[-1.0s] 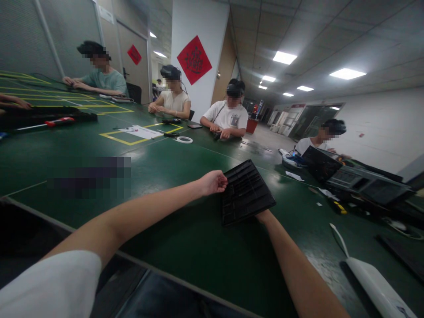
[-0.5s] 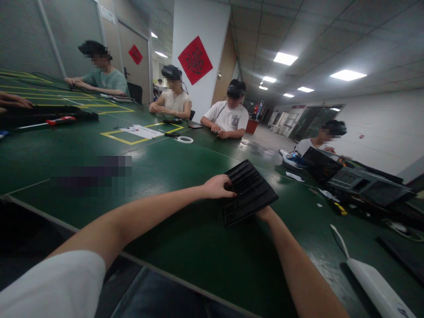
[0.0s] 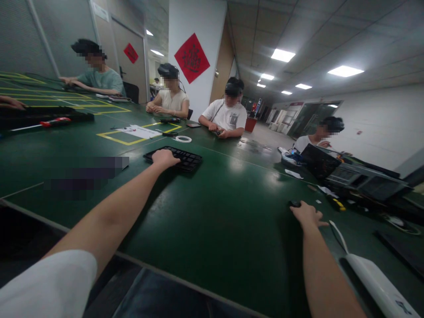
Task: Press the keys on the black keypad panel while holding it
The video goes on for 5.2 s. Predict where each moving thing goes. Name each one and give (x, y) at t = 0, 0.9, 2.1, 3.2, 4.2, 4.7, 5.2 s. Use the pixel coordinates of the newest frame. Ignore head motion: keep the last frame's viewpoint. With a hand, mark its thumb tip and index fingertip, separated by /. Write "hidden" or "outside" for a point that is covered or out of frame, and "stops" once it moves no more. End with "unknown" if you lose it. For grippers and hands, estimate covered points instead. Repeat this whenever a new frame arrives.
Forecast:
black keypad panel: (175, 159) (240, 181) (243, 191) stops
left hand: (181, 160)/(172, 161) (233, 185)/(230, 181) (232, 196)/(231, 189) (230, 189)/(229, 188) (230, 186)/(225, 191) (232, 186)/(224, 191) (225, 188)/(228, 189)
right hand: (293, 206)/(298, 204) (239, 198)/(236, 189) (241, 191)/(235, 183) (236, 186)/(231, 183) (239, 192)/(235, 183) stops

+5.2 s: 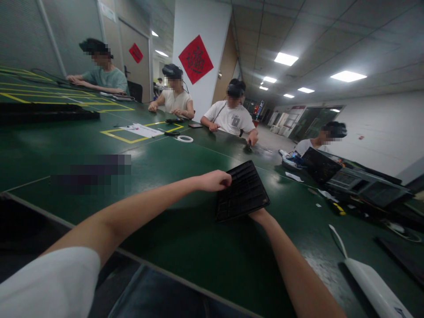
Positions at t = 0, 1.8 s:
right hand: (239, 192)/(236, 186) (271, 201)/(274, 196)

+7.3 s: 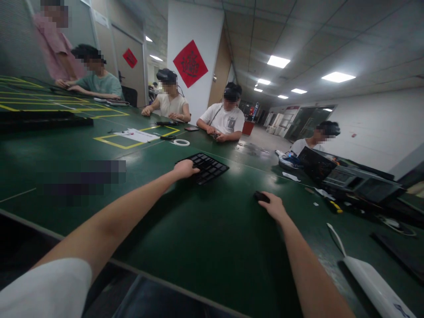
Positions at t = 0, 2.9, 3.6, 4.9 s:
black keypad panel: (202, 168) (242, 193) (242, 194) (177, 162)
small black mouse-like device: (262, 197) hidden hidden (291, 206)
left hand: (200, 171)/(193, 172) (229, 191)/(226, 193) (226, 192)/(229, 193) (181, 164)/(171, 163)
right hand: (260, 201)/(262, 193) (236, 197)/(234, 189) (237, 199)/(236, 189) (288, 207)/(295, 204)

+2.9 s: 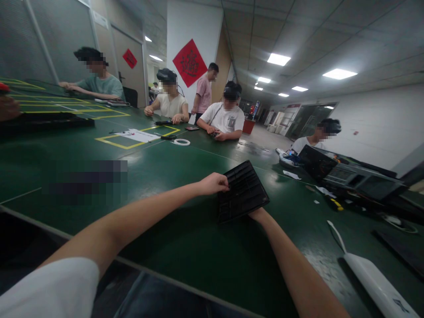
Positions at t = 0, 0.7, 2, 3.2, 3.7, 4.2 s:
black keypad panel: (242, 192) (242, 192) (178, 162) (242, 190) stops
left hand: (229, 190)/(226, 192) (226, 191)/(229, 191) (182, 163)/(172, 163) (234, 195)/(231, 188) (218, 182)/(223, 179) (226, 186)/(227, 186)
right hand: (237, 196)/(234, 188) (237, 198)/(236, 188) (288, 205)/(295, 202) (236, 197)/(233, 187) (235, 192)/(231, 183) (234, 193)/(230, 184)

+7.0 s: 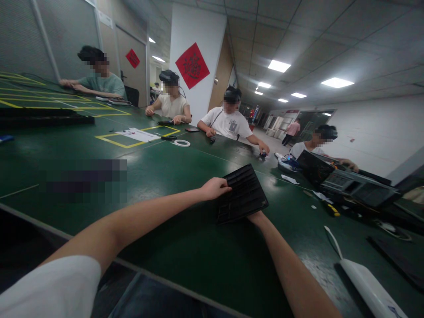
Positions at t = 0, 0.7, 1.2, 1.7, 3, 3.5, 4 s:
black keypad panel: (241, 194) (241, 194) (241, 194) (223, 170) (236, 186) (239, 195) (237, 194)
left hand: (230, 190)/(226, 192) (227, 192)/(231, 189) (229, 193)/(229, 187) (215, 174)/(209, 174) (229, 188)/(227, 185) (230, 199)/(228, 191) (218, 180)/(218, 181)

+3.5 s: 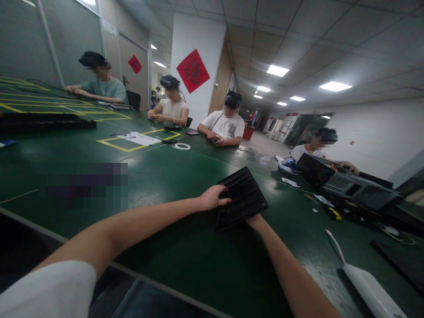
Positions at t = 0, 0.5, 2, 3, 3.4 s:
left hand: (231, 202)/(229, 194) (218, 184)/(218, 184) (228, 194)/(223, 198) (232, 200)/(228, 194) (230, 200)/(225, 192)

